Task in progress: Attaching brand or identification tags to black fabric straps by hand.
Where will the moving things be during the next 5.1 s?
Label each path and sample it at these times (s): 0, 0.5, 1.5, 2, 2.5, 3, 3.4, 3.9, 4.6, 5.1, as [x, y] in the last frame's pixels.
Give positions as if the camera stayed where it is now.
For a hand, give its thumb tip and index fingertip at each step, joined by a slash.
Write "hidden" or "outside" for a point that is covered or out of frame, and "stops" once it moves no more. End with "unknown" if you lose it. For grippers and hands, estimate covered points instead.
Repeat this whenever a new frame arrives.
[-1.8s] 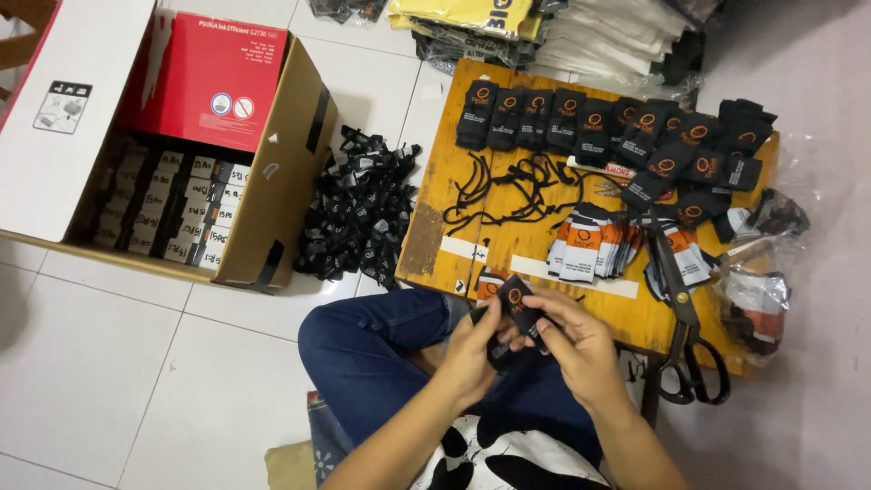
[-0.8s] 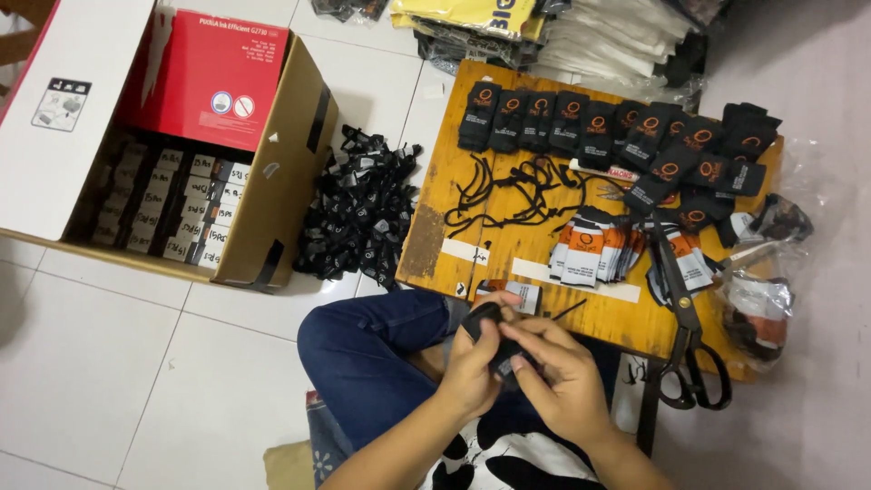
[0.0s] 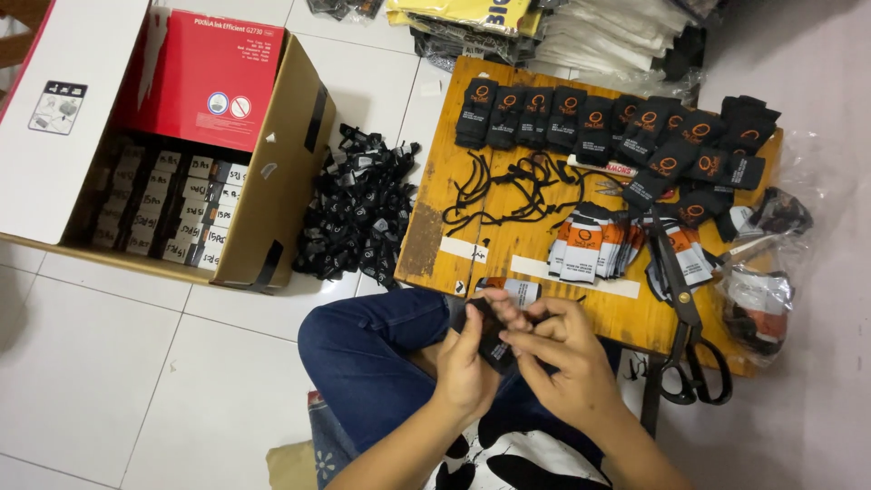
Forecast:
stack of black, orange and white labels: [487, 336] [455, 333] [494, 329] [489, 335] [492, 337] [497, 343] [500, 348] [452, 328] [447, 346] [454, 340]
black, orange and white woven label: [509, 290] [508, 294] [512, 342] [514, 352] [519, 359] [518, 375] [520, 380] [520, 380] [501, 385] [487, 389]
left hand: [471, 304]/[502, 296] [454, 298]/[471, 289] [449, 317]/[522, 295] [520, 326]/[514, 299] [523, 335]/[522, 299] [493, 340]/[522, 307] [512, 332]/[525, 306] [427, 297]/[463, 281] [440, 308]/[469, 299] [464, 306]/[486, 298]
right hand: [518, 347]/[505, 332] [515, 322]/[516, 294] [528, 345]/[522, 331] [524, 340]/[518, 318] [520, 338]/[520, 329] [505, 341]/[509, 325] [513, 329]/[515, 320] [496, 349]/[510, 328] [459, 323]/[463, 322] [515, 400]/[507, 378]

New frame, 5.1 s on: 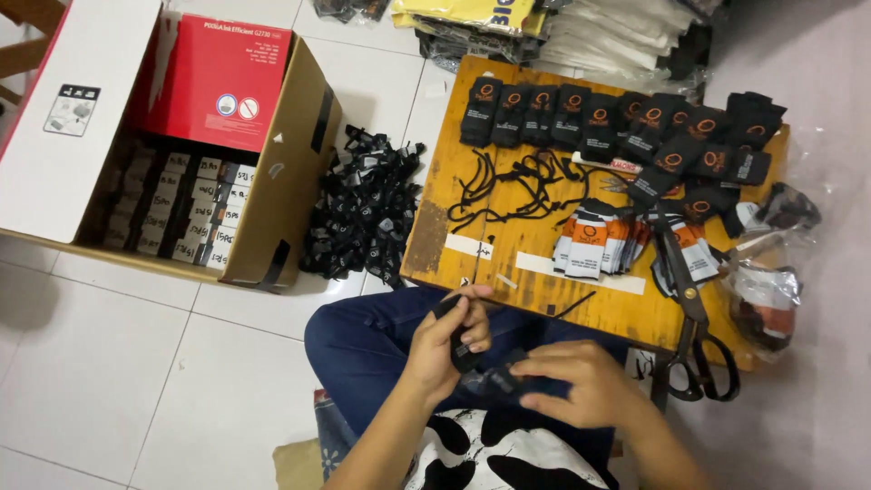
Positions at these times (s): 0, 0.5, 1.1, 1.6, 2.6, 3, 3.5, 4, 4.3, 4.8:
stack of black, orange and white labels: [459, 333] [492, 347] [497, 354] [500, 351] [470, 335] [475, 333] [488, 344] stops
black, orange and white woven label: [493, 382] [513, 366] [500, 357] [500, 352] hidden hidden hidden hidden hidden hidden
black, orange and white woven label: [587, 245] [587, 245] [587, 245] [587, 245] [587, 245] [603, 255] [511, 334] [526, 337] [490, 347] hidden
left hand: [469, 300]/[491, 292] [468, 306]/[528, 315] [454, 306]/[516, 308] [481, 324]/[517, 308] [459, 298]/[489, 293] [468, 297]/[496, 293] [492, 342]/[515, 318] [506, 329]/[510, 332] [431, 313]/[499, 315] [479, 319]/[508, 306]
right hand: [520, 394]/[512, 372] [512, 366]/[529, 301] [495, 345]/[503, 304] [497, 336]/[516, 304] [593, 279]/[570, 247] [597, 274]/[575, 257] [536, 337]/[548, 328] [526, 336]/[523, 325] [500, 345]/[500, 330] [489, 328]/[505, 316]

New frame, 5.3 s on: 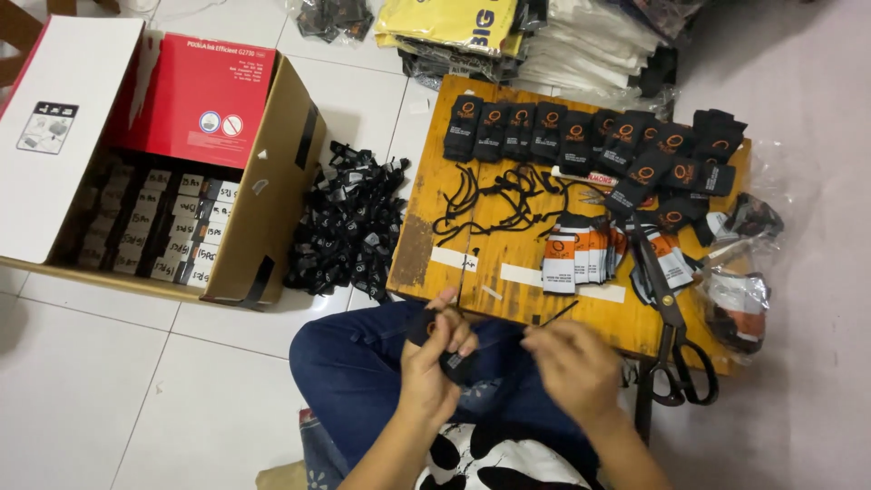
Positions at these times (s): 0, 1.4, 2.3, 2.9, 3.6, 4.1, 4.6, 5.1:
stack of black, orange and white labels: [441, 344] [443, 346] [449, 300] [445, 312] [437, 316] [457, 322] [471, 328] [485, 312]
short black string: hidden [534, 233] [463, 268] [461, 287] [469, 293] [502, 307] [515, 314] [527, 321]
short black string: hidden [540, 252] [531, 257] [505, 246] stops
left hand: [445, 317]/[454, 292] [461, 321]/[474, 316] [478, 272]/[478, 276] [472, 283]/[480, 286] [432, 280]/[443, 280] [402, 288]/[460, 280] [388, 320]/[448, 272] [468, 321]/[486, 301]
right hand: [528, 340]/[532, 335] [541, 234]/[533, 234] [529, 281]/[530, 275] [491, 313]/[500, 267] [520, 302]/[512, 309] [494, 349]/[519, 320] [470, 366]/[496, 330] [500, 325]/[535, 328]

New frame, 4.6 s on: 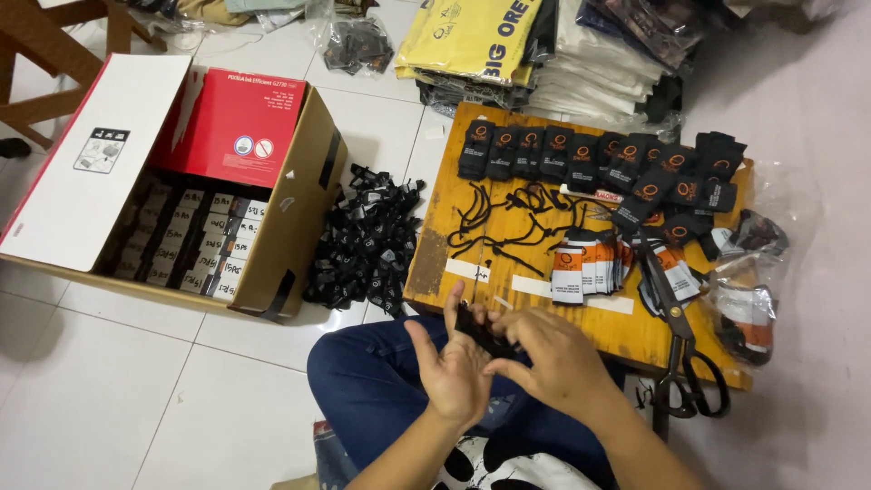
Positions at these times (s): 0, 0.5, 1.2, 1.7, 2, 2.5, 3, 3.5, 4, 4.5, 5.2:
stack of black, orange and white labels: [485, 336] [498, 321] [475, 325] [492, 330] [503, 339] [491, 320] [501, 315] [494, 308] [499, 301] [503, 301] [504, 308]
short black string: [527, 322] [539, 330] [514, 311] [519, 327] [529, 323] [520, 320] [508, 317] [499, 312] [499, 306] stops
left hand: [407, 327]/[464, 283] [482, 329]/[499, 312] [472, 322]/[486, 296] [489, 326]/[503, 301] [502, 335]/[518, 314] [497, 313]/[512, 305] [511, 313]/[510, 306] [502, 306]/[498, 306] [503, 310]/[495, 302] [489, 308]/[480, 298] [497, 307]/[496, 289]
right hand: [484, 372]/[509, 338] [513, 334]/[546, 336] [539, 323]/[538, 336] [516, 329]/[522, 325] [530, 315]/[536, 307] [538, 322]/[540, 319] [509, 324]/[516, 327] [502, 315]/[505, 324] [505, 311]/[514, 314] [508, 309]/[514, 310] [499, 299]/[512, 291]

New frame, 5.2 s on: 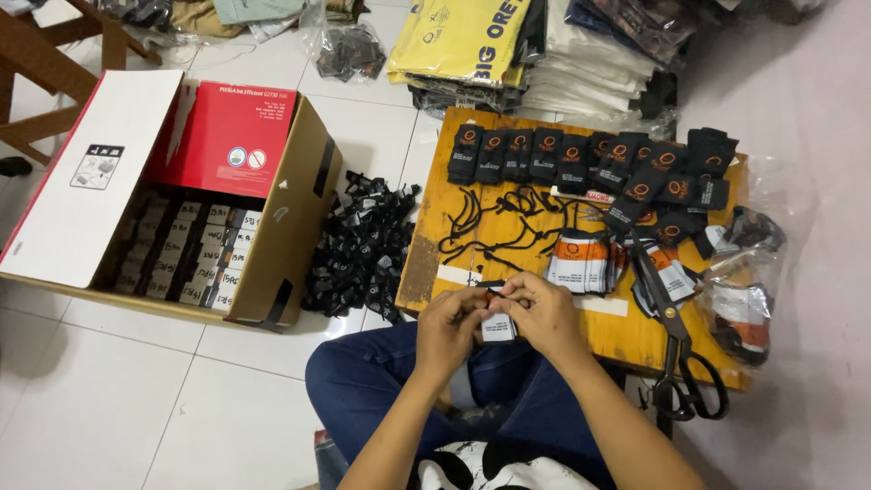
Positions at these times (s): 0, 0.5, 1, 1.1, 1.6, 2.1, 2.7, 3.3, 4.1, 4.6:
left hand: [488, 312]/[487, 293] [490, 312]/[482, 278] [496, 314]/[494, 296] [495, 311]/[493, 298] [481, 307]/[483, 303] [492, 313]/[496, 307] [484, 314]/[483, 312] stops
right hand: [490, 304]/[503, 295] [492, 305]/[495, 297] [495, 308]/[493, 304] [494, 307]/[493, 304] [498, 307]/[498, 307] [501, 306]/[499, 305] [496, 318]/[490, 309] [490, 321]/[495, 307] [507, 313]/[509, 315] [507, 317]/[511, 314]

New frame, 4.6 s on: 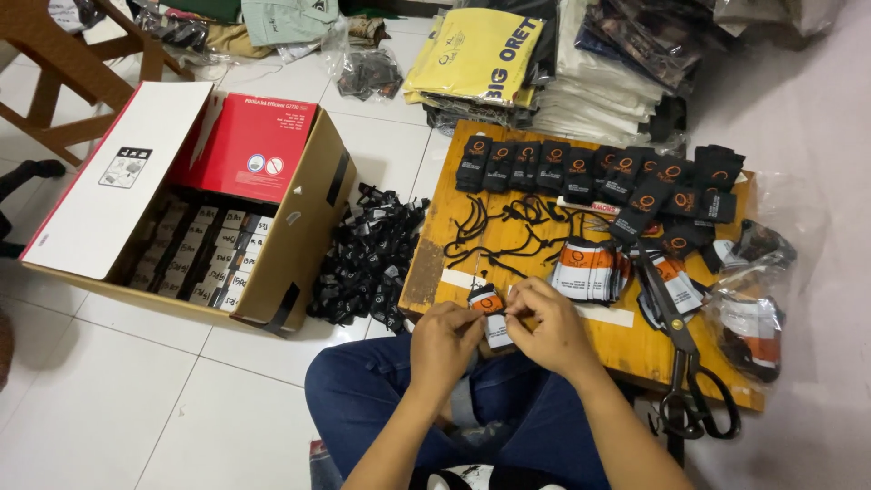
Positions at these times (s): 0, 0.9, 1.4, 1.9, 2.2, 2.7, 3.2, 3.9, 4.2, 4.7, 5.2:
left hand: [484, 321]/[482, 314] [482, 321]/[482, 316] [488, 325]/[489, 317] [484, 322]/[487, 319] [483, 322]/[483, 318] [478, 328]/[476, 331] [496, 308]/[497, 310] [503, 321]/[505, 316] [503, 328]/[495, 340] [492, 320]/[501, 306] [497, 322]/[502, 326]
right hand: [509, 318]/[514, 315] [489, 321]/[492, 326] [496, 311]/[497, 311] [491, 317]/[496, 316] [495, 316]/[496, 322] [495, 317]/[498, 322] [494, 318]/[501, 323] [500, 310]/[510, 320] [495, 311]/[509, 319] [498, 319]/[490, 307] [504, 319]/[502, 320]

